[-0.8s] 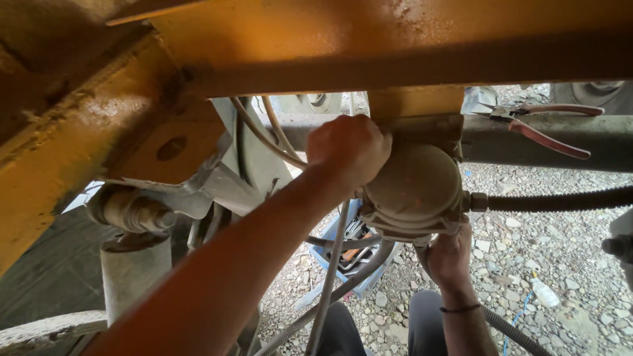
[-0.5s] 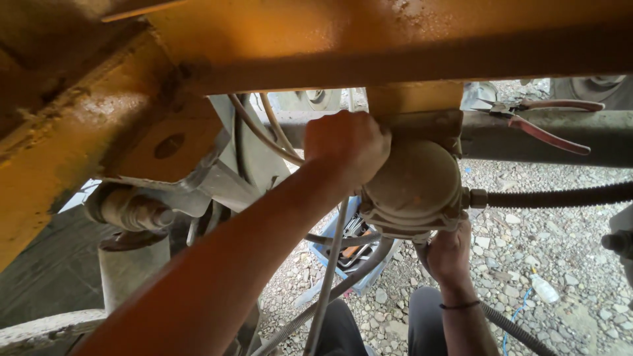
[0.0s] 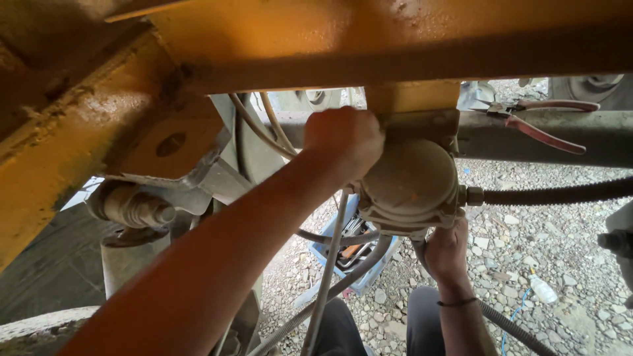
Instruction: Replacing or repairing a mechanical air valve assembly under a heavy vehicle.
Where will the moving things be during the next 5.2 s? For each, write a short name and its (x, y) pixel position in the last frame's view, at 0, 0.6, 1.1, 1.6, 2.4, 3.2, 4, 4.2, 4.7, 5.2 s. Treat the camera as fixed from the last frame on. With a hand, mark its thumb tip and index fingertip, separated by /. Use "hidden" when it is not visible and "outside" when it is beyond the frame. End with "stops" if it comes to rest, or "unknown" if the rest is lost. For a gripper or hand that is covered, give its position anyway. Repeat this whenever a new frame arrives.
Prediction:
right hand: (418, 212)/(417, 207) (425, 206)/(416, 203) (412, 213)/(419, 203) (412, 212)/(418, 205) (441, 202)/(413, 208) (437, 205)/(417, 208) (426, 210)/(415, 211) (424, 211)/(417, 210) (444, 203)/(416, 207) (441, 204)/(413, 210)

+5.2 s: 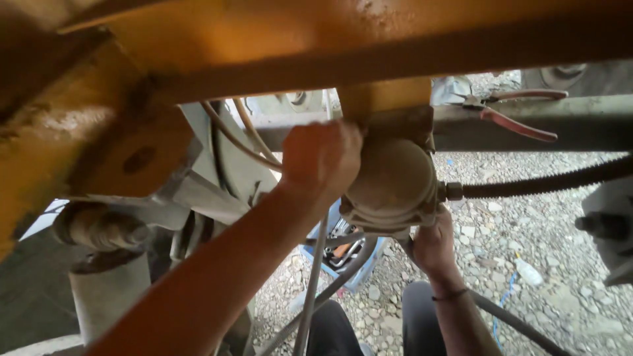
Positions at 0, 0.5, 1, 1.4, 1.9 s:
small dark metal nut: hidden hidden (88, 183) (106, 173) (87, 182)
left hand: (347, 141)/(342, 149) (356, 142)/(340, 149) (122, 196)/(127, 166) (129, 166)/(111, 154) (114, 170)/(105, 163)
right hand: (422, 206)/(396, 213) (406, 223)/(407, 211) (440, 208)/(431, 209) (440, 212)/(436, 214) (464, 215)/(471, 194)

